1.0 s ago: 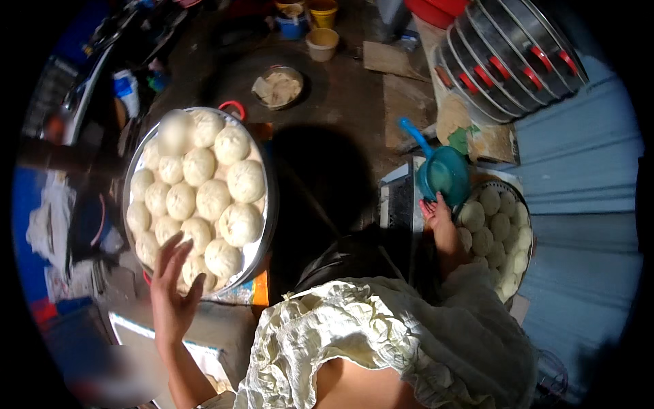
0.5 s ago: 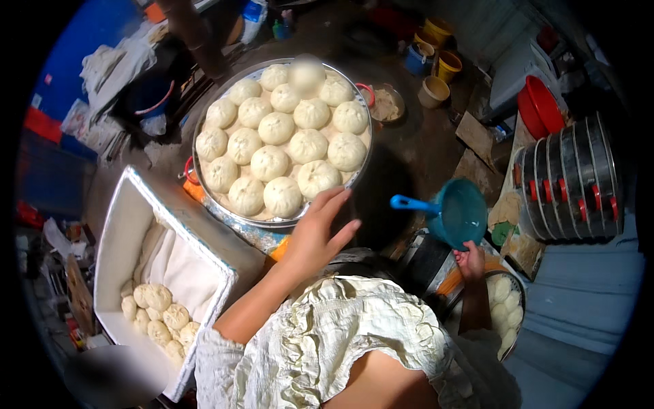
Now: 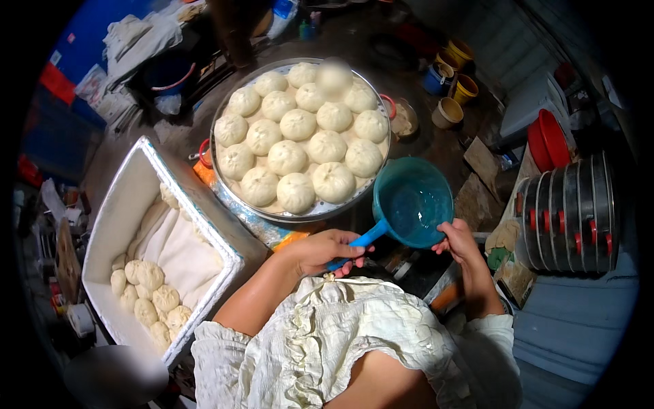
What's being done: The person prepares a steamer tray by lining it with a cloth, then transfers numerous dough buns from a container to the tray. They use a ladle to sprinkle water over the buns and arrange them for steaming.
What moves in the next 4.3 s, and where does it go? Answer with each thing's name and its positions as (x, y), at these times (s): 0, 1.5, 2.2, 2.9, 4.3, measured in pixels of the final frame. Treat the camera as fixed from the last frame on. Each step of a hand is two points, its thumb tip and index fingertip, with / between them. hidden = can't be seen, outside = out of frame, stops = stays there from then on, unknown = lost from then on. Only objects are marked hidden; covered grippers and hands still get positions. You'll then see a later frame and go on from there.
teal plastic water ladle with blue handle: (412, 203) (314, 156) (263, 146) (282, 176) (301, 250)
left hand: (367, 245)/(373, 248) (308, 240)/(314, 247) (276, 230)/(284, 235) (293, 257)/(299, 261) (307, 333)/(312, 331)
right hand: (440, 224)/(435, 228) (309, 159)/(312, 160) (339, 54)/(336, 61) (241, 146)/(261, 139) (284, 150)/(291, 160)

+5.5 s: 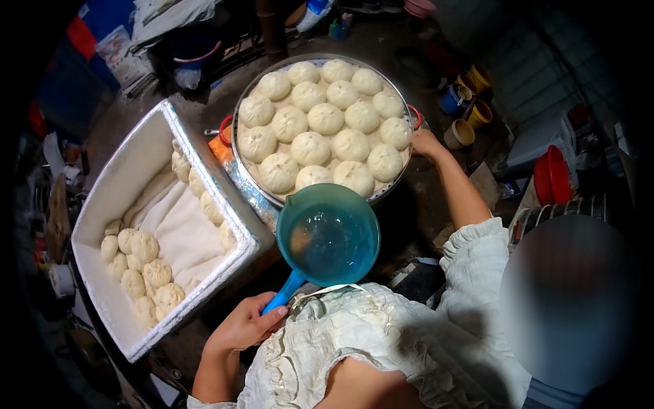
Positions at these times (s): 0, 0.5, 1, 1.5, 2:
teal plastic water ladle with blue handle: (328, 235) (323, 235) (306, 254) (367, 249) (424, 296)
left hand: (287, 311)/(289, 314) (289, 306)/(291, 312) (276, 321)/(280, 327) (306, 300)/(302, 301) (367, 317)/(361, 316)
right hand: (407, 137)/(406, 142) (311, 233)/(329, 238) (252, 117)/(252, 120) (362, 235)/(361, 235) (421, 274)/(417, 288)

